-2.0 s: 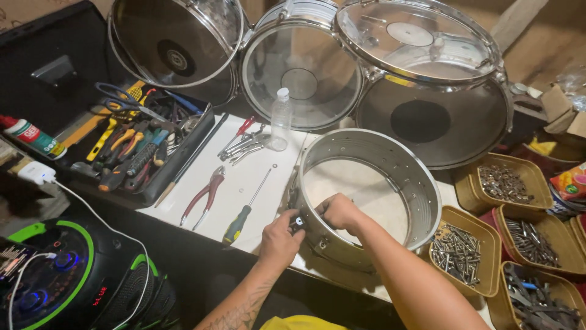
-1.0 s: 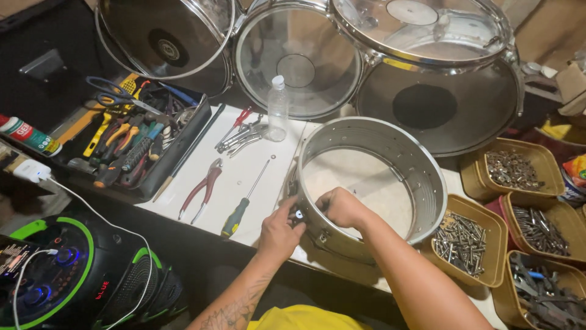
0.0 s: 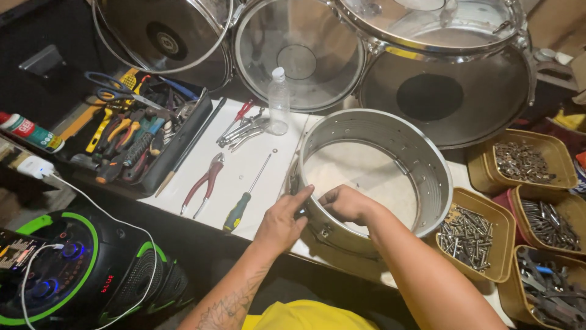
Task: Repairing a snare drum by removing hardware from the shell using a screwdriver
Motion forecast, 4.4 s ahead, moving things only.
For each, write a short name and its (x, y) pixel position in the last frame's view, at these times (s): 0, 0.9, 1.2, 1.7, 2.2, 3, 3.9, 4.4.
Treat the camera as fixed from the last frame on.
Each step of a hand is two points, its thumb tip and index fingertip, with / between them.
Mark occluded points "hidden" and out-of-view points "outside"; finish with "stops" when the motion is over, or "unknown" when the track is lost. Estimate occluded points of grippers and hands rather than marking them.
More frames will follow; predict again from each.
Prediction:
right hand: (322, 211)/(318, 211) (320, 212)/(317, 207) (321, 214)/(317, 210) (322, 209)/(318, 207) (322, 210)/(320, 209) (319, 217)/(315, 217) (306, 211)/(309, 216) (304, 211)/(308, 216)

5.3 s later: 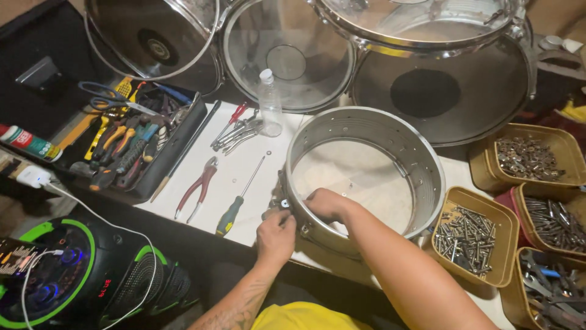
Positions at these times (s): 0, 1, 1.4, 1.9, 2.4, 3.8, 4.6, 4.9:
left hand: (292, 216)/(290, 216) (321, 216)/(306, 215) (321, 217)/(305, 215) (320, 217)/(305, 215) (319, 218)/(302, 214) (320, 216)/(290, 212) (321, 217)/(295, 215) (320, 216)/(294, 214)
right hand: (299, 208)/(302, 214) (309, 194)/(311, 209) (307, 199)/(310, 209) (309, 207)/(311, 212) (304, 207)/(307, 218) (302, 216)/(309, 220) stops

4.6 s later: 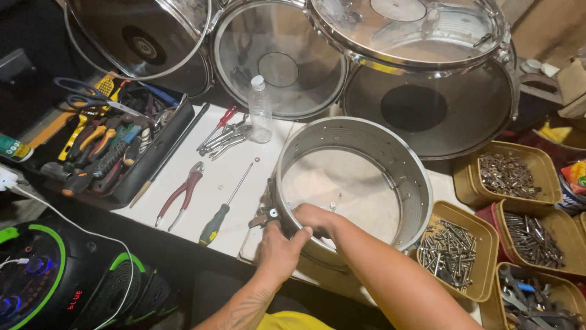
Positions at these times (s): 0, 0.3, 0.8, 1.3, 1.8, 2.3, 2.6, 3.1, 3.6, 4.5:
left hand: (308, 229)/(282, 226) (307, 228)/(281, 224) (308, 229)/(284, 227) (308, 228)/(283, 227) (308, 229)/(279, 226) (307, 229)/(278, 225) (307, 228)/(281, 229) (282, 230)/(274, 223) (272, 214)/(265, 206) (278, 208)/(277, 201)
right hand: (292, 225)/(296, 230) (291, 229)/(292, 231) (290, 221)/(296, 227) (289, 226)/(290, 230) (318, 183)/(317, 191) (334, 205)/(332, 203) (341, 208)/(338, 207) (343, 202)/(341, 205) (342, 205)/(340, 206) (285, 201)/(292, 197)

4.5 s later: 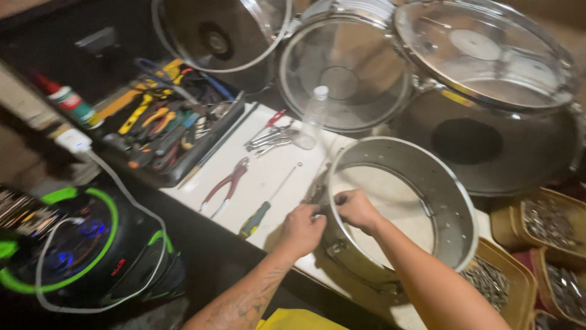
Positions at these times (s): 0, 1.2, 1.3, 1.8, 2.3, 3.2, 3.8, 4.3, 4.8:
left hand: (323, 216)/(320, 208) (323, 221)/(321, 210) (323, 221)/(320, 209) (323, 221)/(319, 207) (341, 213)/(319, 217) (339, 213)/(320, 217) (340, 213)/(318, 219) (342, 214)/(322, 207) (341, 209)/(319, 203)
right hand: (326, 210)/(331, 207) (323, 214)/(331, 212) (320, 215)/(327, 214) (330, 214)/(323, 209) (345, 214)/(341, 214) (344, 213)/(335, 208) (343, 214)/(333, 210) (330, 215)/(329, 204) (328, 211)/(325, 202)

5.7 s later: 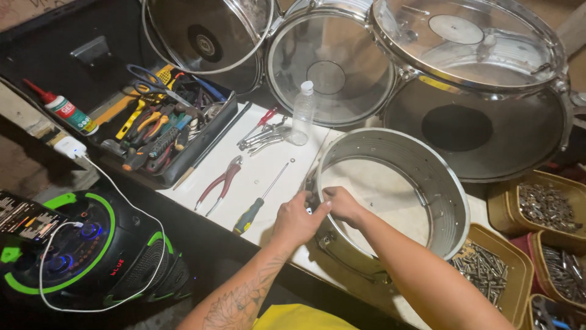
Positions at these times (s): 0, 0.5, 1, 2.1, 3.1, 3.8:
green and yellow screwdriver: (261, 200) (261, 200) (261, 200) (261, 200) (261, 200) (244, 206)
left hand: (329, 202)/(311, 197) (329, 201)/(311, 194) (332, 203)/(312, 196) (331, 203)/(313, 195) (326, 198)/(310, 195) (229, 219)/(232, 208)
right hand: (317, 196)/(318, 202) (323, 182)/(322, 197) (320, 191)/(318, 202) (318, 189)/(319, 205) (314, 200)/(315, 212) (322, 203)/(317, 210)

